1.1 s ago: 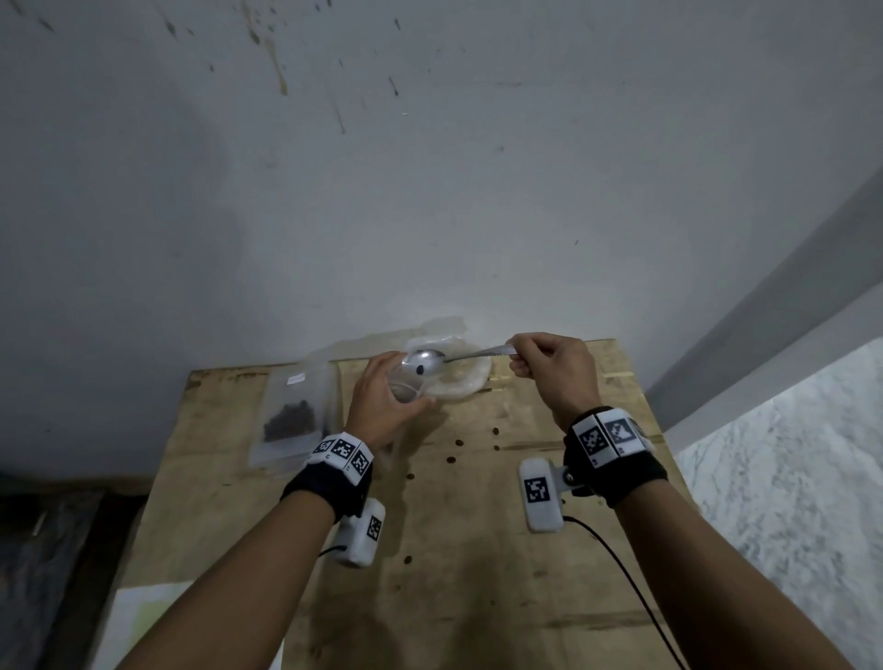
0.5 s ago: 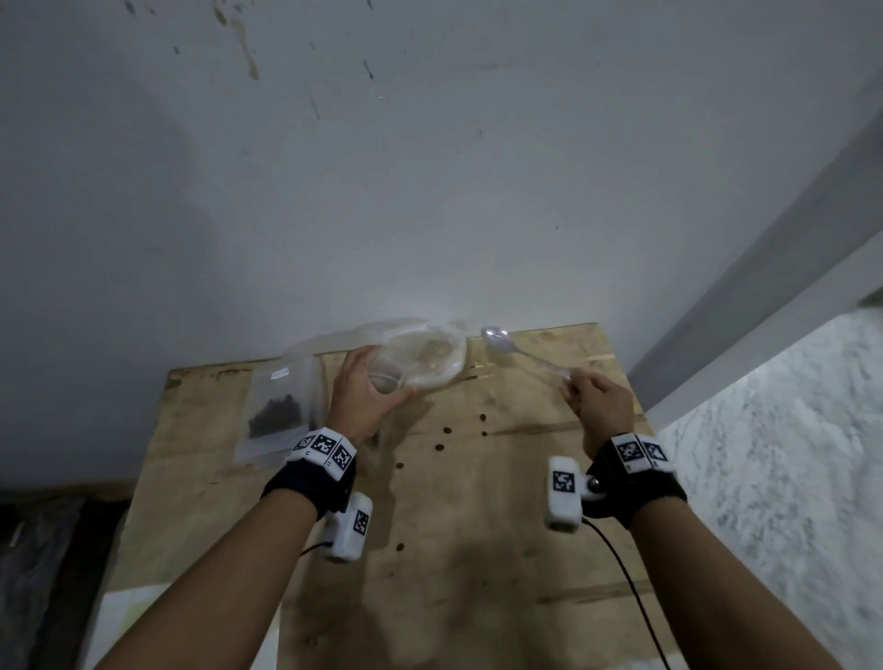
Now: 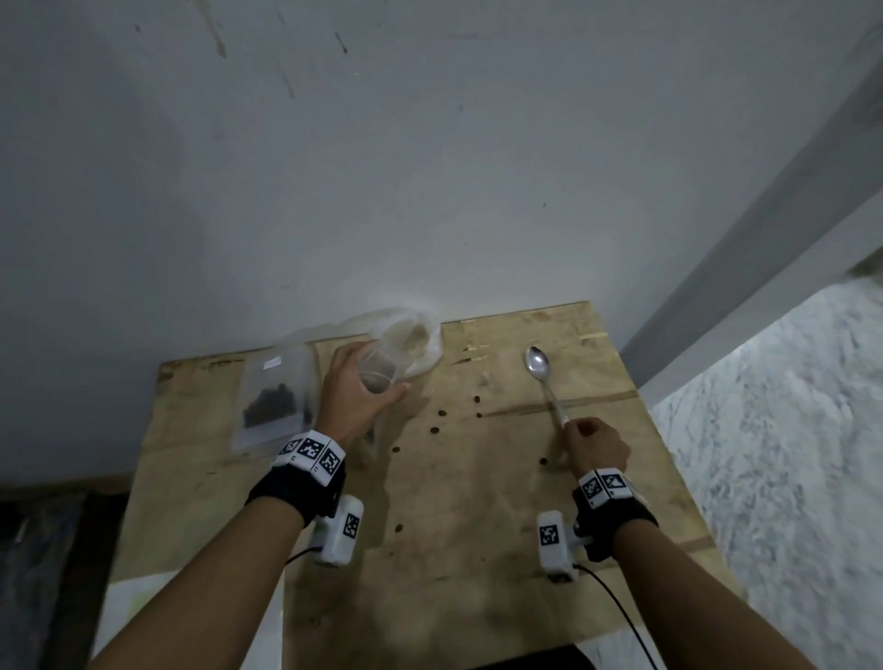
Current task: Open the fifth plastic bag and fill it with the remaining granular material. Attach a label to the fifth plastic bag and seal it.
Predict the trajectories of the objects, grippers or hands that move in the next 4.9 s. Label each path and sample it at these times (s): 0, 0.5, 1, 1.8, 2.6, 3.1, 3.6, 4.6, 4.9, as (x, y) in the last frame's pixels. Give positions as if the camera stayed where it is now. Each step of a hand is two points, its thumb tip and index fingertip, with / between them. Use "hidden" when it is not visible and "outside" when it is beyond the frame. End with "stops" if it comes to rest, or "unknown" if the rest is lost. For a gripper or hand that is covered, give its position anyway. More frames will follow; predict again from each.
clear zip bag of dark granules: (378, 388) (394, 415) (424, 450) (334, 450) (329, 455) (309, 460) (322, 504) outside outside
left hand: (407, 386)/(377, 342) (421, 414)/(396, 363) (476, 481)/(402, 386) (268, 379)/(279, 390) (305, 412)/(303, 405) (264, 421)/(265, 417) (262, 466)/(264, 464) outside outside
right hand: (572, 422)/(568, 428) (512, 393)/(510, 395) (454, 417)/(446, 413) (366, 378)/(370, 382) (333, 390)/(332, 393) (345, 393)/(343, 398) (360, 427)/(359, 436) (168, 617)/(156, 620) outside/(152, 655)

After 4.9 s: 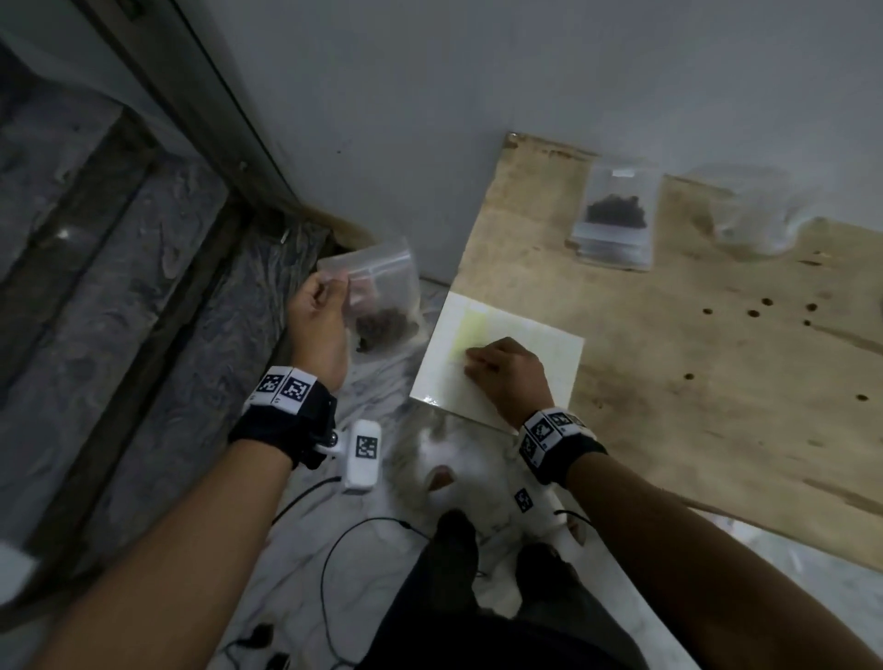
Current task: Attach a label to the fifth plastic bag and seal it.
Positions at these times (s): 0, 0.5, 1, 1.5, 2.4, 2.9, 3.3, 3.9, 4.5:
clear zip bag of dark granules: (377, 301) (379, 301) (464, 263) (703, 230) (773, 232) (802, 253) (832, 287) (716, 256) (620, 190)
small white label: hidden hidden (548, 252) (733, 173) (804, 175) (833, 210) (870, 237) (735, 207) (631, 155)
left hand: (343, 277)/(348, 284) (346, 280)/(352, 283) (434, 222)/(441, 231) (700, 150)/(702, 154) (782, 157)/(787, 154) (837, 205)/(810, 182) (829, 237)/(809, 221) (684, 233)/(688, 229) (600, 172)/(598, 180)
right hand: (469, 368)/(469, 357) (469, 360)/(467, 359) (566, 251)/(564, 248) (761, 162)/(767, 161) (838, 169)/(879, 170) (881, 203)/(859, 250) outside (769, 228)/(769, 231) (759, 311)/(752, 310)

